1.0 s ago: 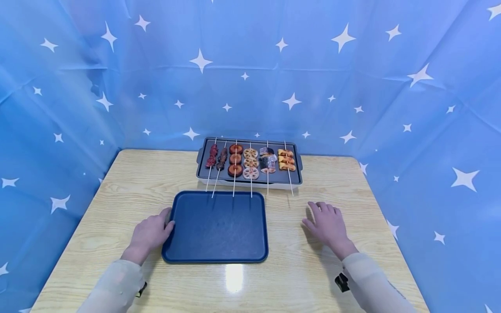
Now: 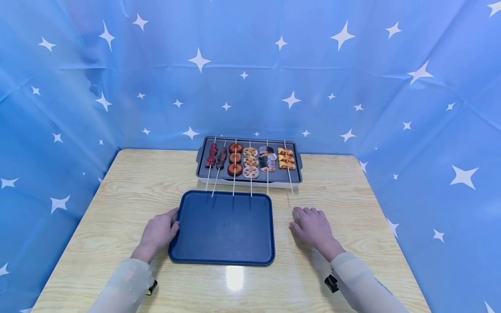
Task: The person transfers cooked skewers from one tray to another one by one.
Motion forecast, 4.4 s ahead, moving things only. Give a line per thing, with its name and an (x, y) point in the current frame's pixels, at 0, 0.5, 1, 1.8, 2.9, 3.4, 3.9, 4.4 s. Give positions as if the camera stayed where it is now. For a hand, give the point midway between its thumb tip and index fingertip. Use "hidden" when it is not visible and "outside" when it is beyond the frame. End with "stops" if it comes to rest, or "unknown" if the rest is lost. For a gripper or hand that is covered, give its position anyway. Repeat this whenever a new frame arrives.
dark blue rectangular tray: (223, 228) (235, 228) (243, 229) stops
left hand: (183, 215) (194, 218) (201, 218) stops
right hand: (299, 217) (294, 219) (295, 220) (298, 222) (306, 192) (298, 189) stops

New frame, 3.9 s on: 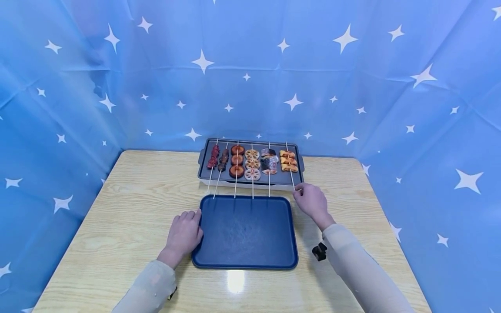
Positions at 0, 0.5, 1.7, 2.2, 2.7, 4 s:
skewer of yellow grilled rolls: (289, 162) (289, 163) (300, 172) (299, 192) (294, 210) (285, 220)
right hand: (300, 191) (299, 192) (311, 213) (316, 238) (321, 256) (300, 265)

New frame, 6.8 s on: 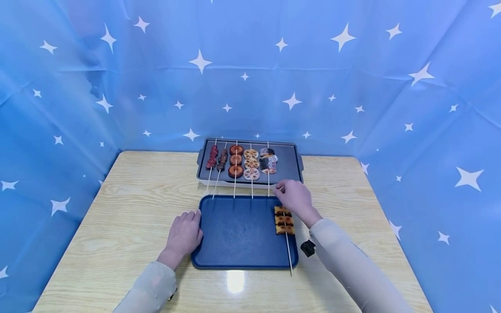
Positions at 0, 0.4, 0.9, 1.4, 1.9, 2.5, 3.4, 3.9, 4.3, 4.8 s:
skewer of dark and silver fish pieces: (268, 161) (268, 161) (268, 161) (268, 161) (268, 161) (269, 160) (271, 160) (272, 160) (277, 164) (280, 174)
right hand: (281, 190) (278, 187) (274, 190) (273, 190) (274, 191) (276, 190) (278, 189) (280, 192) (287, 200) (295, 213)

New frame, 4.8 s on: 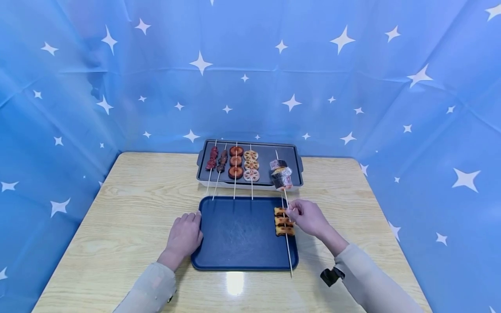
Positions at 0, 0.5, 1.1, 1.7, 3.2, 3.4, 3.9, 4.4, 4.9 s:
skewer of dark and silver fish pieces: (280, 175) (277, 190) (276, 206) (270, 218) stops
right hand: (295, 214) (298, 230) (302, 248) (296, 259) (275, 259) stops

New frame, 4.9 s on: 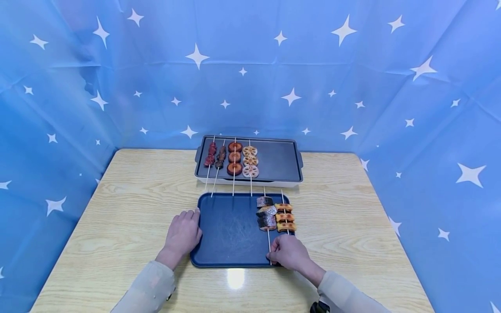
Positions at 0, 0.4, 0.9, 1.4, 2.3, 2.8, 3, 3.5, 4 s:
right hand: (276, 258) (277, 255) (280, 234) (276, 212) (261, 188) (256, 190) stops

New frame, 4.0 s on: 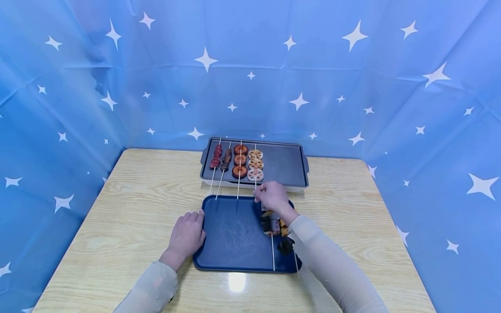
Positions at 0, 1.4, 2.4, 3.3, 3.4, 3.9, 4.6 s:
skewer of lotus root slices: (256, 164) (261, 160) (258, 163) (259, 176) (259, 178) (259, 189) (258, 204)
right hand: (261, 195) (267, 192) (266, 200) (268, 217) (269, 219) (271, 231) (276, 248)

